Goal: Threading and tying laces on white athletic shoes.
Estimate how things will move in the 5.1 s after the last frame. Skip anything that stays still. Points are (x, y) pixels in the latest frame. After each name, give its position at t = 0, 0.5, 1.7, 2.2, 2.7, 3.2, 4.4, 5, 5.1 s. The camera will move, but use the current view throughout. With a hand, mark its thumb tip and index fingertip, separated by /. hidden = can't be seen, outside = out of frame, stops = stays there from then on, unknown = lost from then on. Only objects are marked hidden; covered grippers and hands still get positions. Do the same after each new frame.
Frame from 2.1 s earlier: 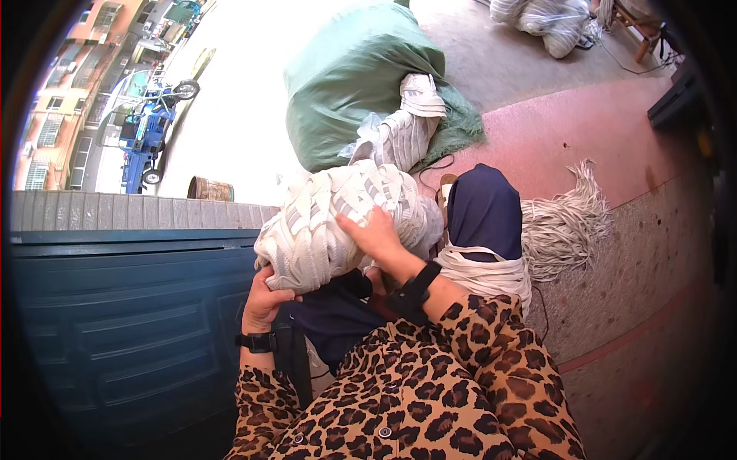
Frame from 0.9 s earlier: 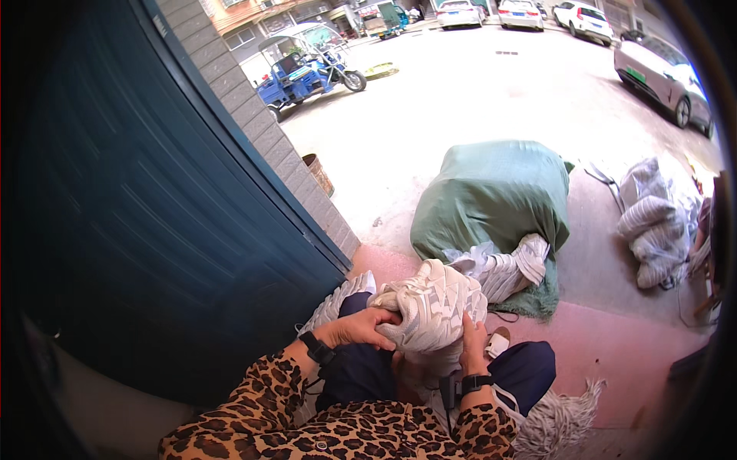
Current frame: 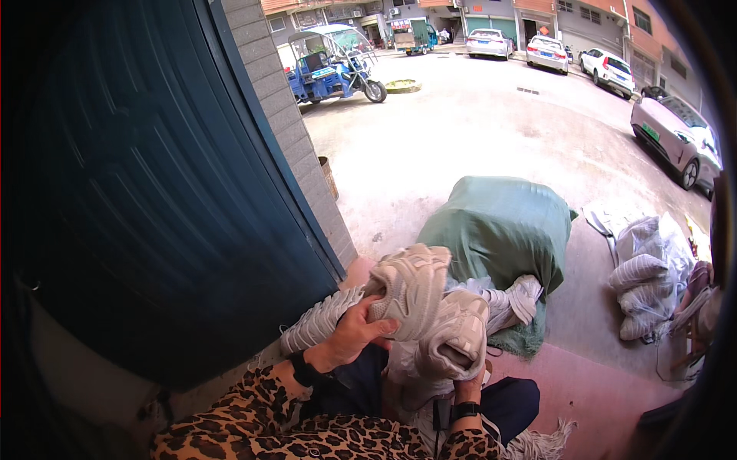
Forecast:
stack of white shoe uppers: (409, 293) (418, 320) (509, 349) (467, 328) (457, 324) (456, 316) (407, 322) (401, 327) (399, 324)
white athletic shoe upper: hidden hidden hidden hidden hidden hidden (506, 352) (511, 324) (500, 324)
left hand: (395, 322)/(395, 302) (402, 339)/(403, 323) (431, 368)/(442, 348) (426, 391)/(450, 356) (412, 379)/(440, 350) (424, 361)/(432, 334) (396, 343)/(397, 319) stops
right hand: (479, 355)/(469, 344) (482, 342)/(479, 326) (524, 369)/(515, 353) (496, 349)/(488, 333) (483, 341)/(480, 327) (480, 339)/(483, 327) (487, 369)/(488, 369) (520, 345)/(516, 336) (515, 340)/(510, 329)

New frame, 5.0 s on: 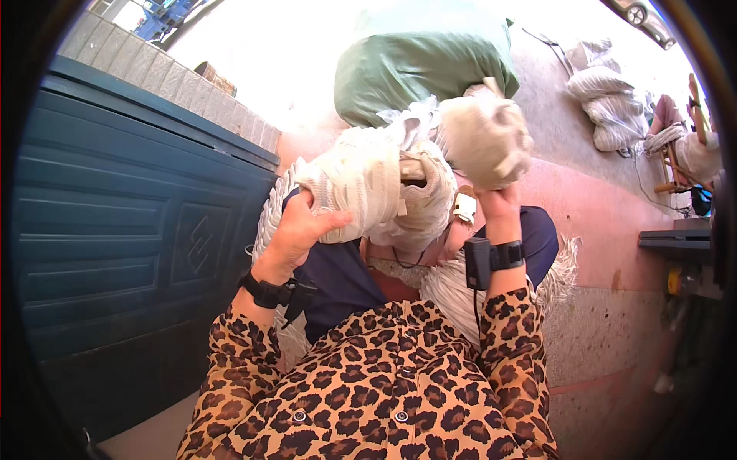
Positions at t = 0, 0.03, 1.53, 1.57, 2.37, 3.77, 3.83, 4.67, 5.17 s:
stack of white shoe uppers: (351, 186) (347, 185) (381, 186) (381, 186) hidden hidden hidden hidden hidden
white athletic shoe upper: (486, 138) (472, 141) (436, 187) (437, 188) (423, 192) (426, 205) stops
flat white shoelace: hidden hidden hidden hidden hidden (469, 248) (476, 251) (521, 237) (436, 200)
left hand: (351, 219)/(343, 182) (345, 214)/(338, 181) (431, 256)/(423, 221) (432, 256)/(422, 222) (433, 266)/(433, 255) (422, 252)/(430, 223) (422, 257)/(431, 225) (458, 240)/(454, 246) (421, 218)/(422, 216)
right hand: (506, 162)/(496, 151) (498, 157)/(487, 145) (464, 200)/(458, 204) (463, 200)/(456, 204) (430, 222)/(450, 190) (477, 241)/(480, 229) (491, 237)/(495, 224) (594, 227)/(594, 214) (453, 202)/(452, 202)

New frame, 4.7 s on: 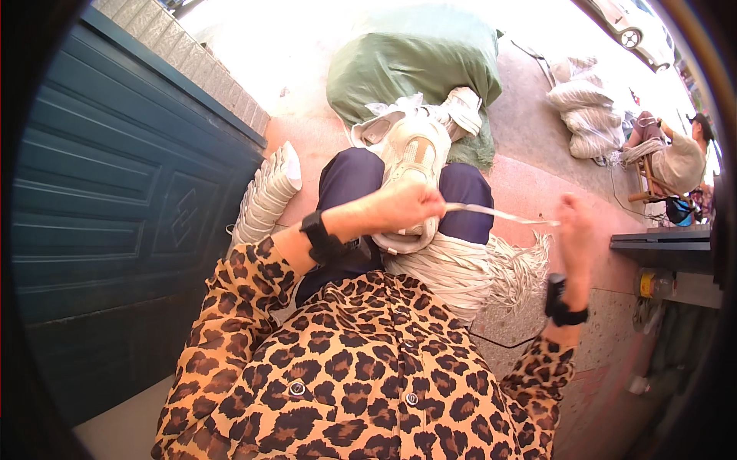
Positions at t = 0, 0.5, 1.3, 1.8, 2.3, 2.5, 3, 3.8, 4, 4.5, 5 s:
flat white shoelace: (497, 213) (421, 181) (420, 172) (418, 172) (417, 171) (421, 174) (425, 168) (417, 174) (430, 178) (430, 177) (419, 177)
left hand: (442, 210)/(437, 218) (408, 194)/(408, 194) (414, 197)/(408, 176) (413, 196)/(408, 175) (410, 177)/(408, 174) (408, 177)/(401, 176) (34, 191)/(34, 201) (362, 158)/(361, 155) (426, 180)/(424, 184) (429, 174)/(429, 178) (407, 153)/(408, 144)
right hand: (565, 209)/(564, 198) (436, 183)/(435, 184) (434, 175)/(439, 179) (427, 176)/(430, 179) (422, 169)/(422, 167) (435, 176)/(441, 167) (626, 270)/(621, 259) (471, 200)/(468, 196) (444, 187)/(442, 187) (445, 180)/(445, 183) (427, 187)/(437, 180)

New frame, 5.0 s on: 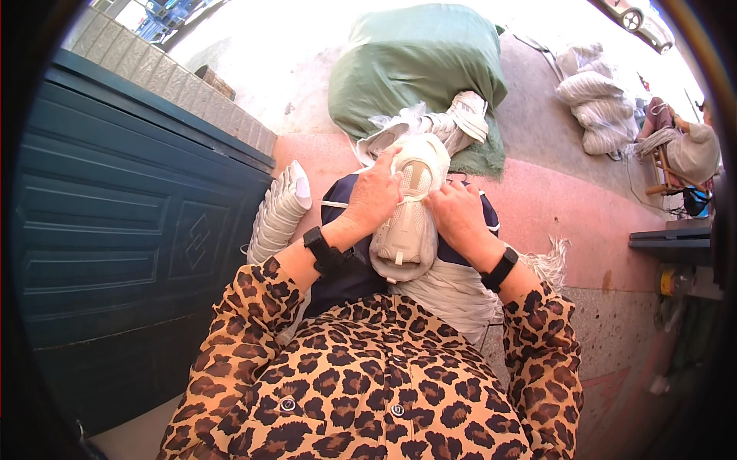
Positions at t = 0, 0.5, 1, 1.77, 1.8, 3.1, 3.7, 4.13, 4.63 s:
flat white shoelace: (415, 199) (429, 199) (411, 199) (409, 184) (409, 184) (410, 197) (412, 201) (433, 195) (420, 193)
left hand: (399, 176)/(400, 166) (423, 210)/(415, 207) (371, 212)/(373, 221) (398, 191)/(394, 195) (399, 192)/(394, 196) (392, 207)/(395, 201) (395, 234)/(400, 218) (436, 201)/(434, 199) (413, 196)/(414, 188)
right hand: (424, 209)/(435, 199) (436, 211)/(434, 206) (383, 277)/(381, 273) (415, 188)/(430, 192) (415, 188)/(430, 192) (405, 204)/(416, 205) (415, 234)/(427, 239) (458, 184)/(445, 191) (427, 188)/(416, 186)

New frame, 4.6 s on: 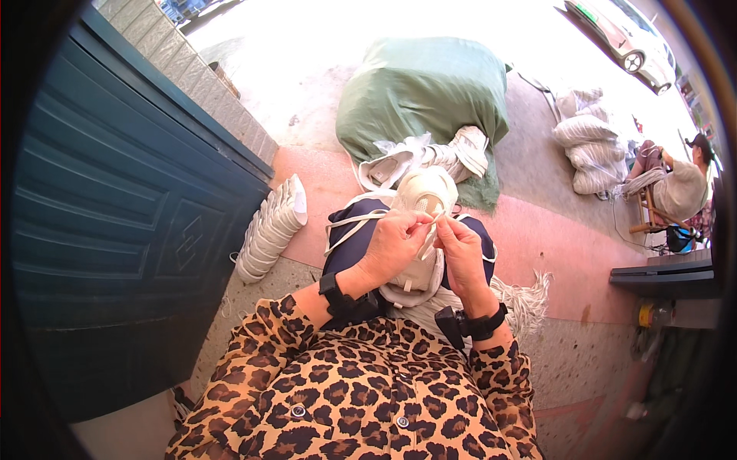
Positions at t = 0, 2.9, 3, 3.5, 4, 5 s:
flat white shoelace: (433, 223) (475, 264) (438, 248) (421, 224) stops
left hand: (427, 225)/(427, 218) (100, 130)/(95, 144) (138, 130)/(132, 143) (402, 217)/(398, 220) (408, 230)/(403, 224) (400, 225)/(397, 224)

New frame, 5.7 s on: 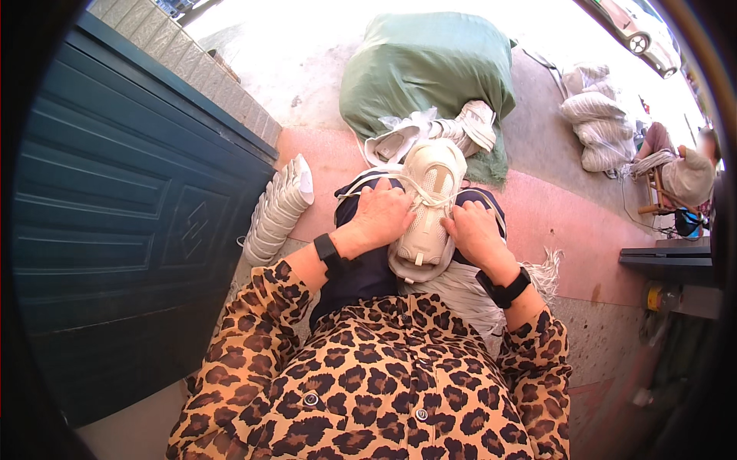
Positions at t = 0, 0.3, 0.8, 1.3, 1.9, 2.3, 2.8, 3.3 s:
white athletic shoe upper: (427, 212) (427, 213) (429, 212) (432, 213) (443, 206) (424, 218) (427, 213) (428, 210)
flat white shoelace: (432, 201) (431, 206) (447, 192) (484, 217) (465, 213) (439, 215) (434, 207) (424, 201)
left hand: (412, 215)/(407, 204) (417, 214)/(413, 205) (440, 186)/(431, 185) (452, 192)/(451, 188) (438, 195)/(441, 186) (423, 200)/(418, 197) (406, 199)/(408, 195) (411, 202)/(403, 204)
right hand: (445, 221)/(457, 220) (448, 223)/(453, 224) (450, 220)/(447, 216) (573, 239)/(575, 233) (675, 376)/(672, 375) (477, 237)/(481, 225) (462, 237)/(472, 234) (422, 214)/(427, 212)

